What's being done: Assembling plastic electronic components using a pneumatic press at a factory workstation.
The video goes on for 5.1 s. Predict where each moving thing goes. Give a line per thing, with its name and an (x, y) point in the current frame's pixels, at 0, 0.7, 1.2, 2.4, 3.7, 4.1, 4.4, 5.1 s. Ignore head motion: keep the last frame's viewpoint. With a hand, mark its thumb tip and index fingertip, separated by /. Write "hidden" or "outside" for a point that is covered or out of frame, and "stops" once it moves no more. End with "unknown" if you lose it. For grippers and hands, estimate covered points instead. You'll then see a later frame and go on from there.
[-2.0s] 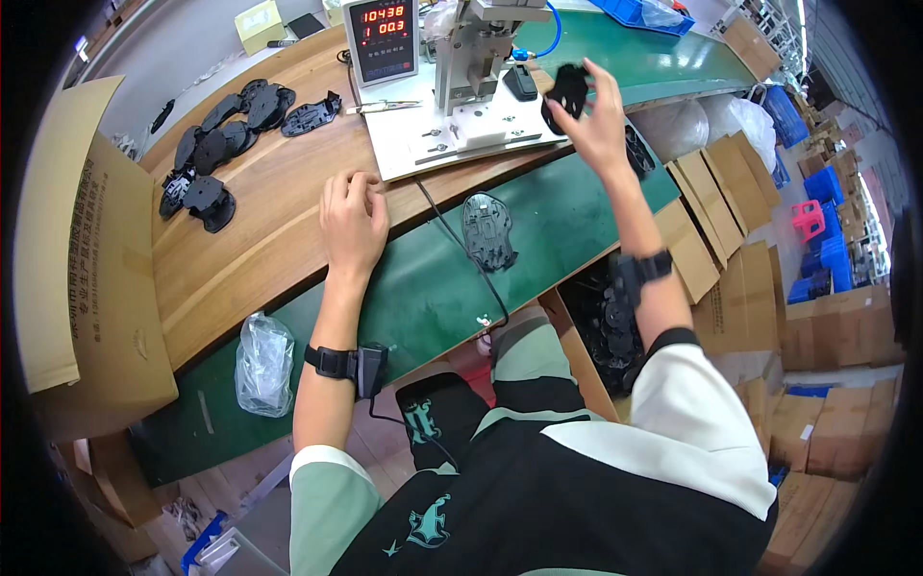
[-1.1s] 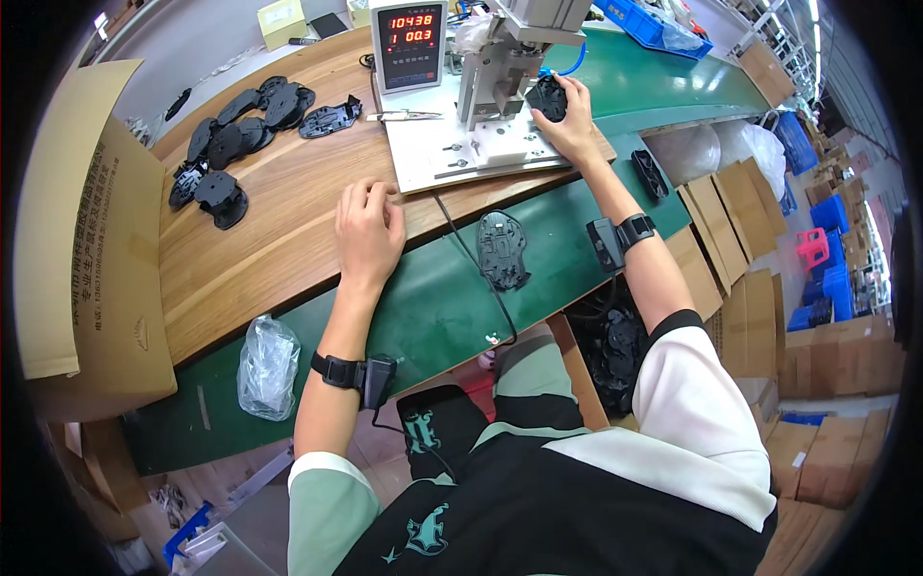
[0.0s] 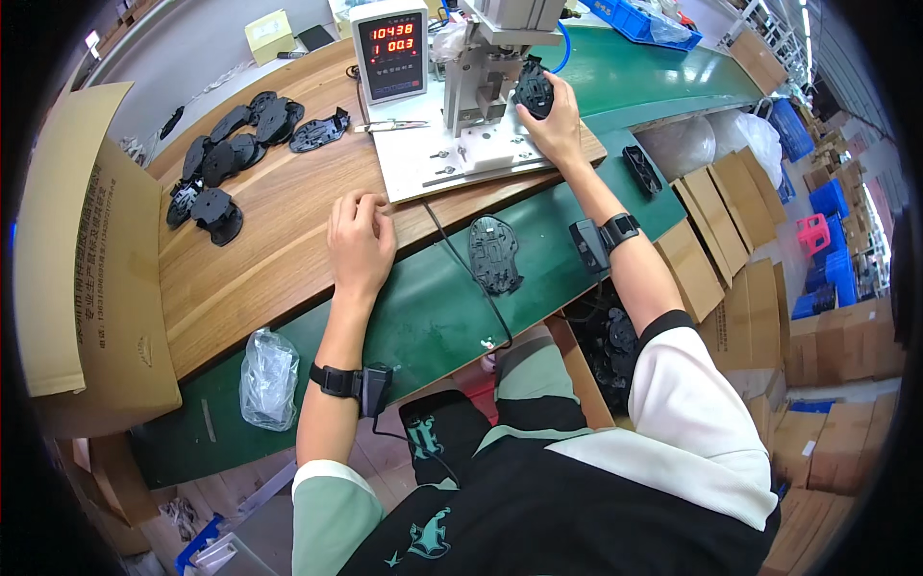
black plastic mouse base: (493, 255) (493, 255) (493, 255) (493, 255) (573, 239) (575, 200) (556, 75) (539, 89)
right hand: (516, 107)/(548, 69) (517, 108)/(546, 74) (514, 106)/(540, 73) (602, 259)/(616, 242) (562, 254)/(574, 240) (555, 213)/(575, 191) (535, 78)/(560, 61) (517, 102)/(550, 71)

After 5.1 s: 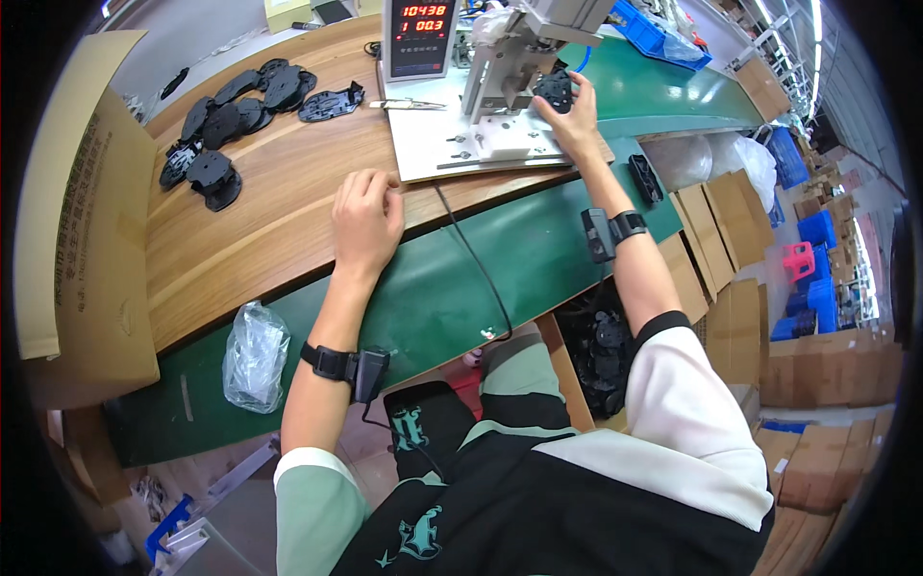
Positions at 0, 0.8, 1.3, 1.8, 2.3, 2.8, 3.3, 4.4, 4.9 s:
black plastic mouse base: (555, 89) (548, 91) (545, 90) (534, 95) (535, 84) (610, 324) hidden hidden hidden
black plastic mouse base: hidden hidden hidden hidden hidden hidden hidden (228, 126) (247, 131)
black plastic mouse base: (177, 163) (177, 163) (177, 163) hidden hidden hidden hidden hidden (186, 186)
left hand: (391, 192)/(391, 186) (385, 191)/(389, 188) (384, 193)/(388, 189) (379, 200)/(382, 194) (381, 196)/(383, 192) (385, 191)/(374, 160) (365, 200)/(353, 164) (209, 124)/(188, 113) (225, 152)/(210, 138)
right hand: (533, 98)/(569, 73) (532, 103)/(561, 74) (528, 104)/(558, 75) (522, 109)/(552, 78) (525, 101)/(552, 76) (607, 314)/(625, 317) (603, 305)/(610, 301) (514, 274)/(512, 261) (511, 270)/(509, 259)

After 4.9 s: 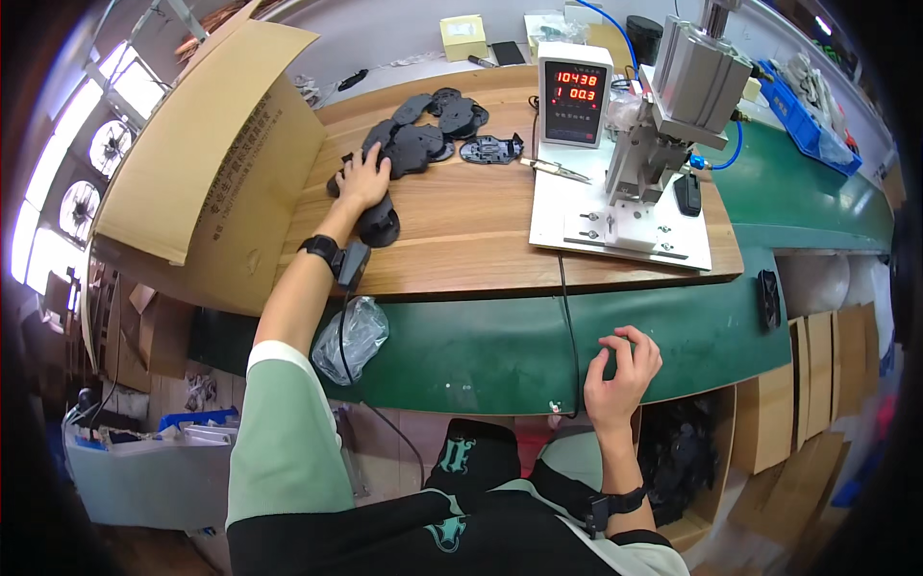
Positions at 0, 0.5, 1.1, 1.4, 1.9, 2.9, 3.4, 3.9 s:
black plastic mouse base: (490, 148) (490, 148) (490, 148) (490, 148) (490, 148) (490, 148) (491, 239) (482, 237)
black plastic mouse base: (410, 148) (394, 203) stops
black plastic mouse base: (460, 117) (460, 117) (461, 134) (453, 168) (467, 172) stops
black plastic mouse base: (343, 179) hidden hidden hidden (336, 213) stops
left hand: (387, 160)/(376, 142) (429, 121)/(413, 95) (465, 119)/(453, 109) (463, 144)/(451, 125) (515, 267)/(526, 255) (512, 222)/(505, 183) (489, 261)/(475, 246) (482, 252)/(475, 226)
right hand: (605, 355)/(607, 344) (605, 356)/(607, 344) (600, 362)/(602, 350) (599, 351)/(601, 341) (569, 360)/(595, 318) (656, 246)/(646, 223) (659, 261)/(644, 236) (651, 250)/(637, 232)

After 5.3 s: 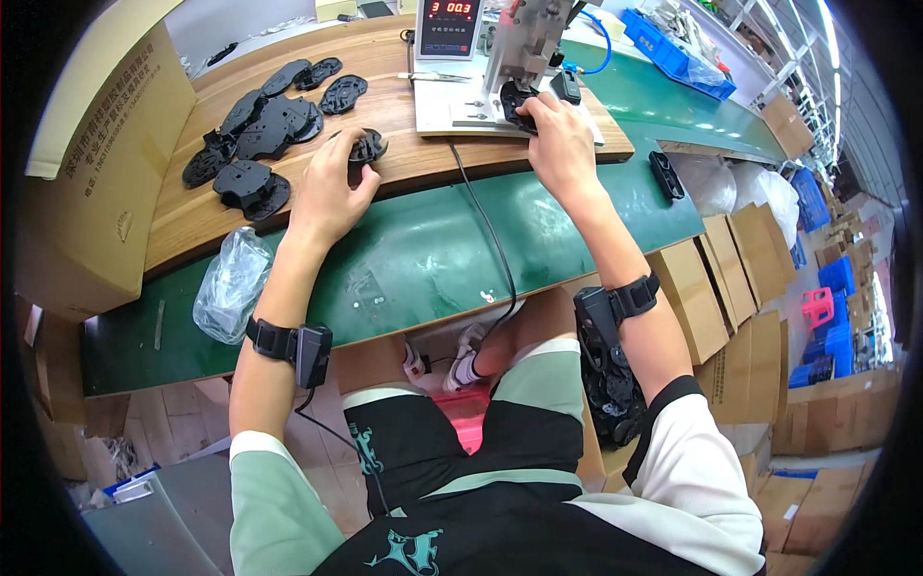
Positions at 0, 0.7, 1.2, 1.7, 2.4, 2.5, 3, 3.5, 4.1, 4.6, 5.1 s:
black plastic mouse base: (519, 105) (520, 106) (525, 106) (518, 206) stops
black plastic mouse base: (363, 148) (364, 151) (373, 151) (397, 160) (433, 163) (479, 135) (524, 105) stops
black plastic mouse base: (242, 183) (242, 183) (242, 183) (242, 183) (235, 171) (245, 169) (301, 159) (364, 152) (386, 157) stops
left hand: (364, 166)/(360, 133) (359, 176)/(366, 139) (362, 178)/(371, 140) (370, 181)/(401, 142) (283, 166)/(271, 149) (284, 156)/(277, 140) (343, 147)/(363, 121) (355, 164)/(341, 153) (388, 188)/(396, 159) (398, 188)/(397, 160) (388, 178)/(382, 158)
right hand: (541, 126)/(525, 115) (540, 127)/(526, 115) (547, 126)/(531, 113) (537, 237)/(522, 205) (459, 184)/(455, 160) (502, 161)/(493, 132) (546, 130)/(528, 105) (541, 132)/(522, 110) stops

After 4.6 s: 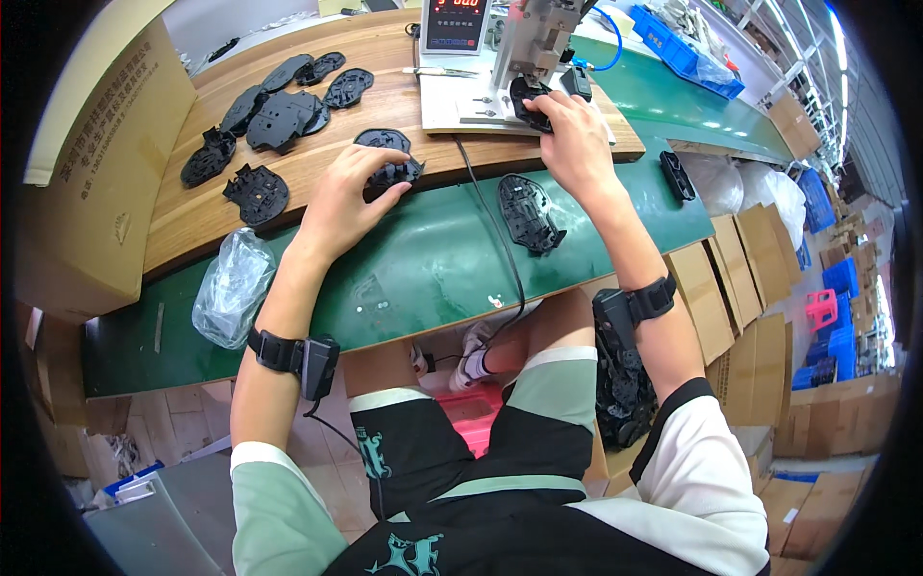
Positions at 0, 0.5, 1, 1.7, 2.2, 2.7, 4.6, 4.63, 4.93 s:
black plastic mouse base: (532, 104) (531, 104) (535, 103) (570, 211) stops
black plastic mouse base: (388, 161) (390, 158) (396, 155) (396, 155) (429, 152) (531, 101) stops
black plastic mouse base: (258, 194) (258, 194) (263, 176) (347, 139) (343, 147) (356, 148) (371, 139) stops
left hand: (403, 187)/(402, 158) (393, 176)/(387, 155) (324, 161)/(297, 141) (350, 174)/(354, 143) (338, 168)/(337, 149) (364, 172)/(360, 152) (374, 153)/(367, 124) stops
right hand: (550, 130)/(531, 106) (550, 130)/(531, 107) (552, 128)/(534, 106) (527, 194)/(526, 155) (455, 174)/(445, 155) (545, 125)/(532, 100) (555, 131)/(535, 107) stops

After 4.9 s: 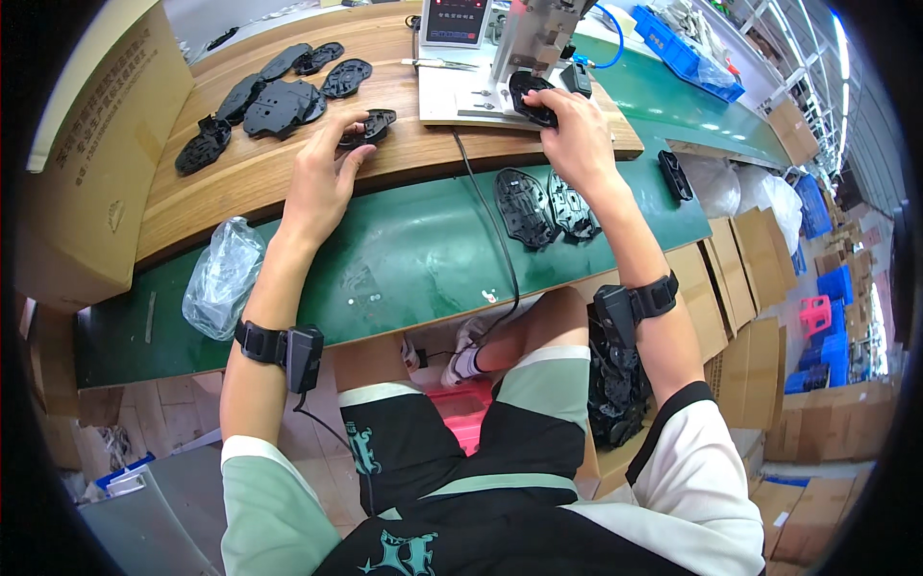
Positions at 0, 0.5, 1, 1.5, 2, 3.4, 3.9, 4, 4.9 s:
black plastic mouse base: (532, 96) (542, 94) (525, 184) stops
black plastic mouse base: (366, 127) (376, 131) (393, 143) (474, 108) (536, 93) (526, 103) (537, 103) stops
black plastic mouse base: (275, 109) (275, 109) (275, 109) (275, 109) (275, 109) (278, 107) (336, 119) (335, 119) (363, 134)
left hand: (367, 144)/(364, 115) (358, 150)/(369, 112) (374, 162)/(384, 122) (373, 152)/(380, 107) (367, 148)/(381, 129) (294, 135)/(284, 121) (321, 126)/(312, 104) (326, 126)/(315, 102) (367, 157)/(358, 135)
right hand: (552, 127)/(534, 102) (560, 115)/(538, 92) (524, 211)/(526, 168) (497, 132)/(476, 96) (553, 119)/(539, 98) (540, 128)/(530, 114) (549, 133)/(538, 109) stops

